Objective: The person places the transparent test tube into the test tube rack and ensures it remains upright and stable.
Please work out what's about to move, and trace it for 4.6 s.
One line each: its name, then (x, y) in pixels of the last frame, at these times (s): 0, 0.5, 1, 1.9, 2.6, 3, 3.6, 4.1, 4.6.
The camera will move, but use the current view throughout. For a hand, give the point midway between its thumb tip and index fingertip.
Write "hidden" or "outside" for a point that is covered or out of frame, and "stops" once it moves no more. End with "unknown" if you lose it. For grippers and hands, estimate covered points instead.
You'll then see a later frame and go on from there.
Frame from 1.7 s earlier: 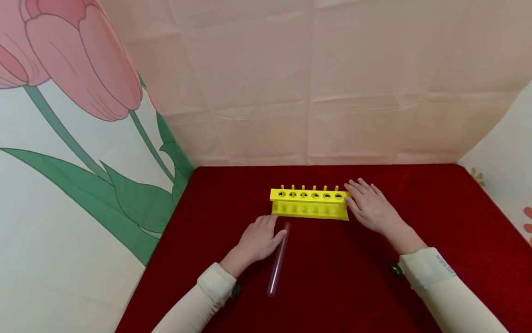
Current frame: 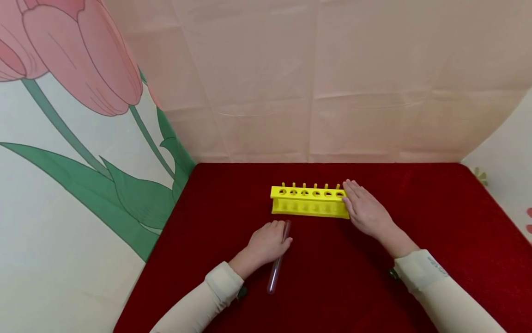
transparent test tube: (279, 257) (279, 257) (280, 257) (278, 257) (280, 252) (281, 248) (283, 241) (283, 235) (286, 230)
left hand: (297, 234) (296, 239) (295, 242) (295, 244) (297, 238) (299, 233) (301, 225) (301, 215) (303, 213)

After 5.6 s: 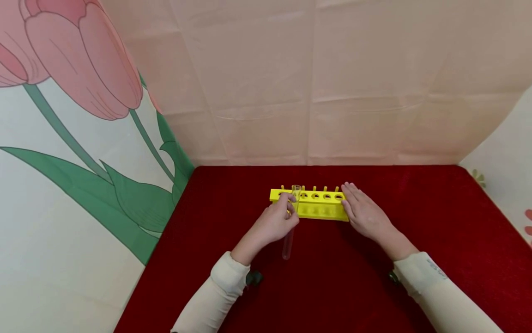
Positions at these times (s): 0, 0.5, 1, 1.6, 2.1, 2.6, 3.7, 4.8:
transparent test tube: (291, 223) (293, 220) (295, 218) (298, 215) (301, 215) (304, 213) (310, 210) (314, 206)
left hand: (306, 208) (307, 207) (310, 205) (313, 202) (316, 201) (320, 200) (324, 197) (330, 193)

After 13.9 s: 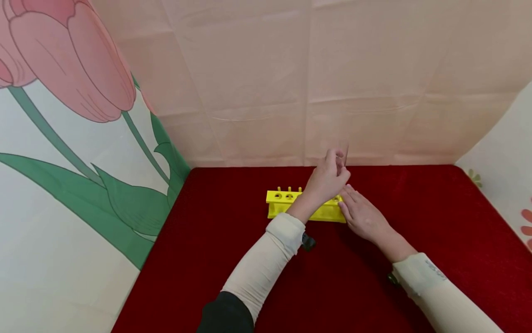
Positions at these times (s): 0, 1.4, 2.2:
transparent test tube: (339, 174) (339, 182) (339, 187)
left hand: (356, 162) (356, 171) (356, 175)

